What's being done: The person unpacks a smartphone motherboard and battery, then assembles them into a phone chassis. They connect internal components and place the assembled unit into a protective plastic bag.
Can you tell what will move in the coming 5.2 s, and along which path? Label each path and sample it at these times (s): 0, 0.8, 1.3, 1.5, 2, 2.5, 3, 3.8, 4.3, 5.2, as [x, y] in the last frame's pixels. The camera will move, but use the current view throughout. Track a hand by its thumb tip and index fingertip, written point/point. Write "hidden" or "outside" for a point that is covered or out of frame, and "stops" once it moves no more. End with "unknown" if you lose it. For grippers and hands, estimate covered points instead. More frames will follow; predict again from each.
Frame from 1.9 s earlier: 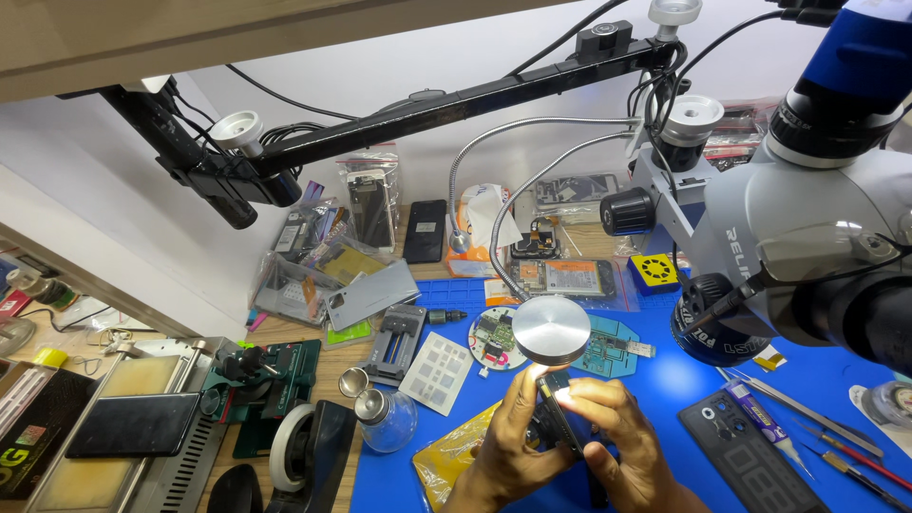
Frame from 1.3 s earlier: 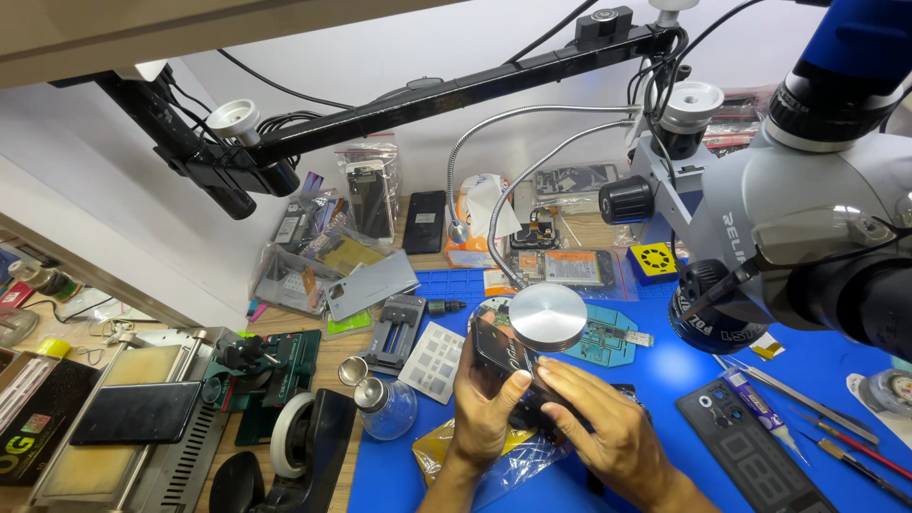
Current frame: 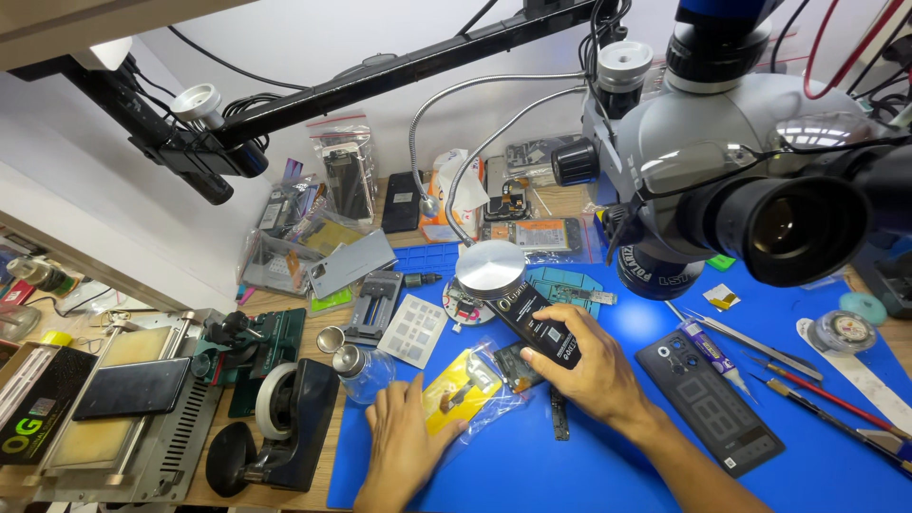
phone chassis with OG-labelled screen: [533, 321] [534, 319] [531, 323] [529, 320] [527, 318] [525, 319] [525, 321] [524, 319] [526, 321] [489, 429]
phone screen in clear zip bag: [463, 393] [433, 367] [450, 412] [450, 412] [449, 409] [375, 448] [354, 463] [315, 407] [311, 398] [310, 415]
left hand: [466, 430]/[422, 382] [432, 415]/[426, 402] [366, 446]/[359, 424] [398, 459]/[389, 452] [441, 465]/[414, 452] [343, 501]/[335, 491] outside [321, 457]/[299, 451] [312, 436]/[274, 434] [487, 421]/[508, 392]
right hand: [531, 363]/[538, 327] [532, 365]/[540, 326] [534, 365]/[542, 325] [533, 366]/[540, 326] [534, 365]/[541, 325] [532, 368]/[538, 326] [531, 369]/[537, 327] [532, 367]/[537, 327] [531, 368]/[537, 328] [492, 489]/[500, 436]

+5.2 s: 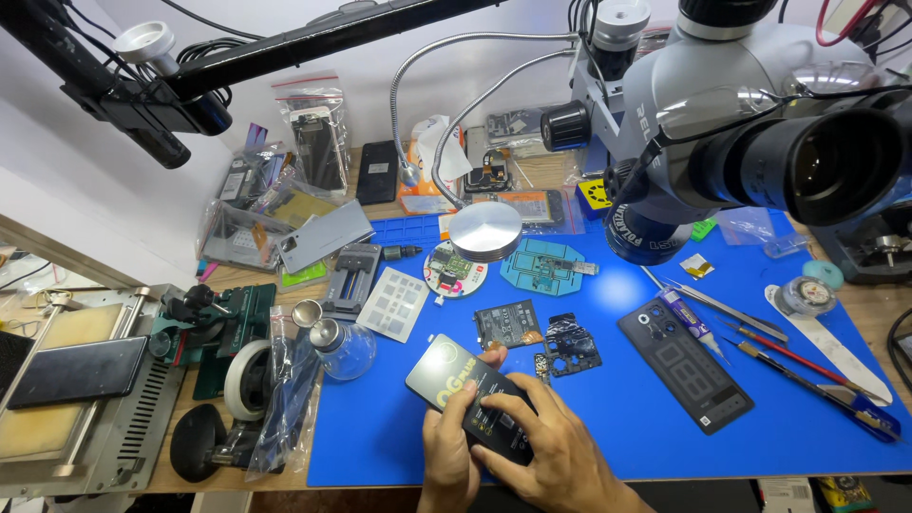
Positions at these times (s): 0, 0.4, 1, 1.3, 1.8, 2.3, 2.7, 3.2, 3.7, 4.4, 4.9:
phone chassis with OG-labelled screen: [475, 399] [484, 421] [479, 394] [475, 402] [436, 407] [445, 404] [478, 404] [505, 412] [498, 402] stops
black motherboard cover with camera cutouts: [573, 345] [573, 345] [573, 345] [573, 345] [567, 343] [589, 324] stops
left hand: [473, 391]/[493, 362] [479, 408]/[512, 386] [512, 435]/[497, 385] [479, 426]/[481, 386] [406, 421]/[443, 374] [396, 410]/[452, 367] [436, 406]/[497, 375] [469, 419]/[507, 380] [467, 417]/[507, 372] [480, 434]/[530, 382] [483, 432]/[528, 383]
right hand: [479, 457]/[487, 406] [509, 431]/[495, 404] [505, 424]/[503, 417] [506, 473]/[501, 416] [583, 360]/[580, 332] [590, 364]/[588, 336] [546, 396]/[541, 382] [515, 405]/[514, 394] [514, 414]/[530, 406] [504, 415]/[502, 388] [504, 416]/[499, 390]

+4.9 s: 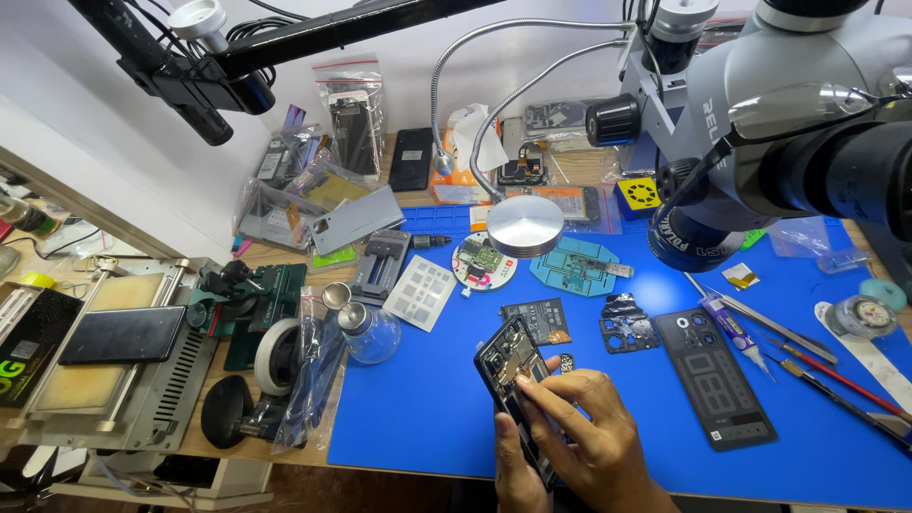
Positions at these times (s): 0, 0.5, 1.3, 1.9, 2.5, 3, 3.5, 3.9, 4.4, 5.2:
phone chassis with OG-labelled screen: [523, 396] [525, 396] [525, 396] [531, 404] [549, 415] [552, 413] [556, 409] [559, 410] [562, 414] [544, 405]
left hand: [506, 427]/[554, 381] [508, 420]/[545, 382] [507, 419]/[524, 386] [495, 405]/[548, 386] [514, 409]/[566, 397] [569, 436]/[574, 401] [565, 432]/[576, 405] [571, 434]/[581, 405] [568, 439]/[576, 403] [532, 427]/[555, 388]
right hand: [530, 414]/[527, 387] [538, 412]/[529, 385] [538, 406]/[529, 380] [544, 398]/[528, 377] [547, 394]/[531, 331] [547, 385]/[540, 330] [558, 434]/[567, 321] [556, 428]/[550, 403] [555, 414]/[550, 393] [575, 403]/[581, 357]

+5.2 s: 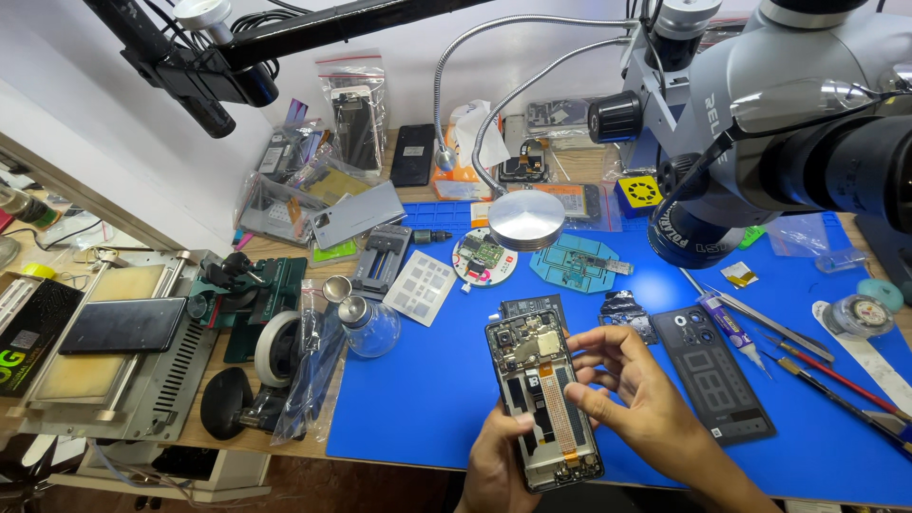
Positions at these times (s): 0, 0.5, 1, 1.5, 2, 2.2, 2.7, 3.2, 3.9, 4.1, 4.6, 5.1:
left hand: [531, 422]/[554, 383] [533, 417]/[533, 367] [553, 413]/[552, 371] [552, 409]/[555, 371] [554, 412]/[554, 373] [555, 412]/[556, 373] [553, 414]/[552, 374] [550, 414]/[550, 375] [557, 418]/[553, 375] [547, 408]/[546, 371] [527, 393]/[530, 364] [538, 406]/[531, 370]
right hand: [574, 398]/[580, 353] [551, 409]/[557, 344] [545, 402]/[537, 373] [545, 399]/[535, 372] [544, 397]/[533, 371] [545, 398]/[534, 367] [542, 399]/[533, 365] [540, 398]/[529, 368] [542, 395]/[537, 376] [541, 413]/[523, 371] [551, 433]/[539, 373] [555, 426]/[545, 367]

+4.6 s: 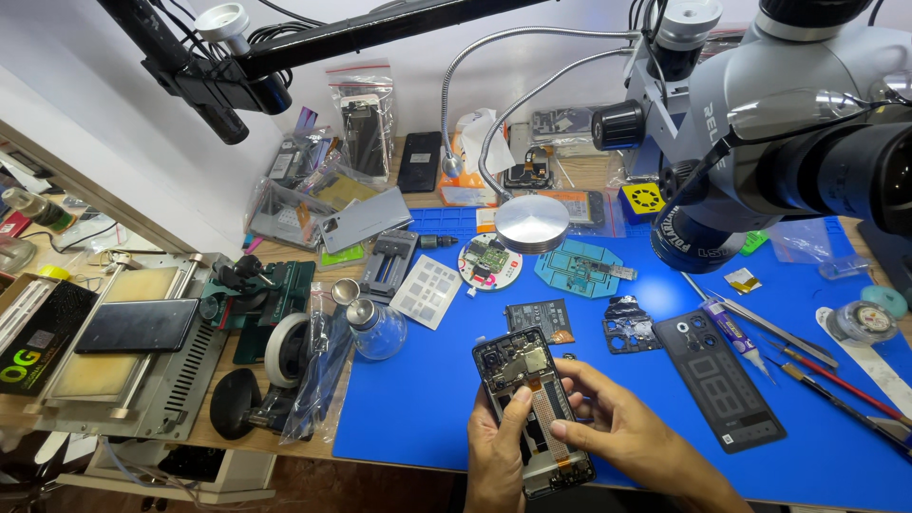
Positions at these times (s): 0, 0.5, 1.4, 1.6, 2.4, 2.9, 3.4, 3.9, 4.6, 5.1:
phone chassis with OG-labelled screen: [533, 410] [536, 410] [520, 398] [517, 401] [505, 387] [514, 380] [517, 380] [538, 411] [537, 413] [515, 377]
left hand: [531, 394]/[534, 367] [541, 408]/[534, 372] [526, 406]/[536, 365] [523, 403]/[539, 355] [464, 387]/[522, 354] [495, 404]/[501, 355] [522, 387]/[501, 360] [513, 440]/[544, 366] [523, 434]/[548, 400] [529, 397]/[529, 361]
right hand: [555, 435]/[542, 375] [559, 427]/[549, 370] [568, 412]/[556, 391] [567, 408]/[553, 390] [531, 455]/[517, 413] [542, 454]/[544, 384] [534, 440]/[538, 389] [569, 406]/[533, 400] [546, 443]/[521, 376] [548, 442]/[527, 393]

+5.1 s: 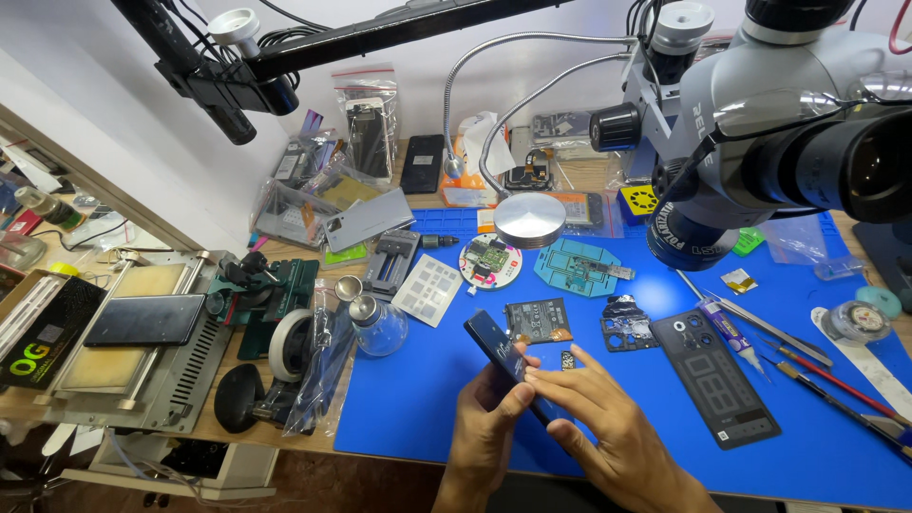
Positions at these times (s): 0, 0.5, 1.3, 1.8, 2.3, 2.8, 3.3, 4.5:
phone chassis with OG-labelled screen: [516, 373] [536, 388] [476, 388] [504, 406] [538, 398] [543, 400] [541, 393] [535, 389]
left hand: [529, 393]/[530, 359] [510, 406]/[518, 382] [453, 392]/[485, 361] [483, 413]/[520, 380] [546, 415]/[556, 381] [556, 416]/[557, 380] [556, 409]/[554, 374] [553, 414]/[542, 369]
right hand: [547, 435]/[527, 388] [579, 398]/[542, 391] [576, 388]/[577, 366] [566, 376]/[578, 359] [573, 371]/[579, 364] [579, 369]/[574, 368] [588, 360]/[572, 360] [576, 363]/[572, 368]

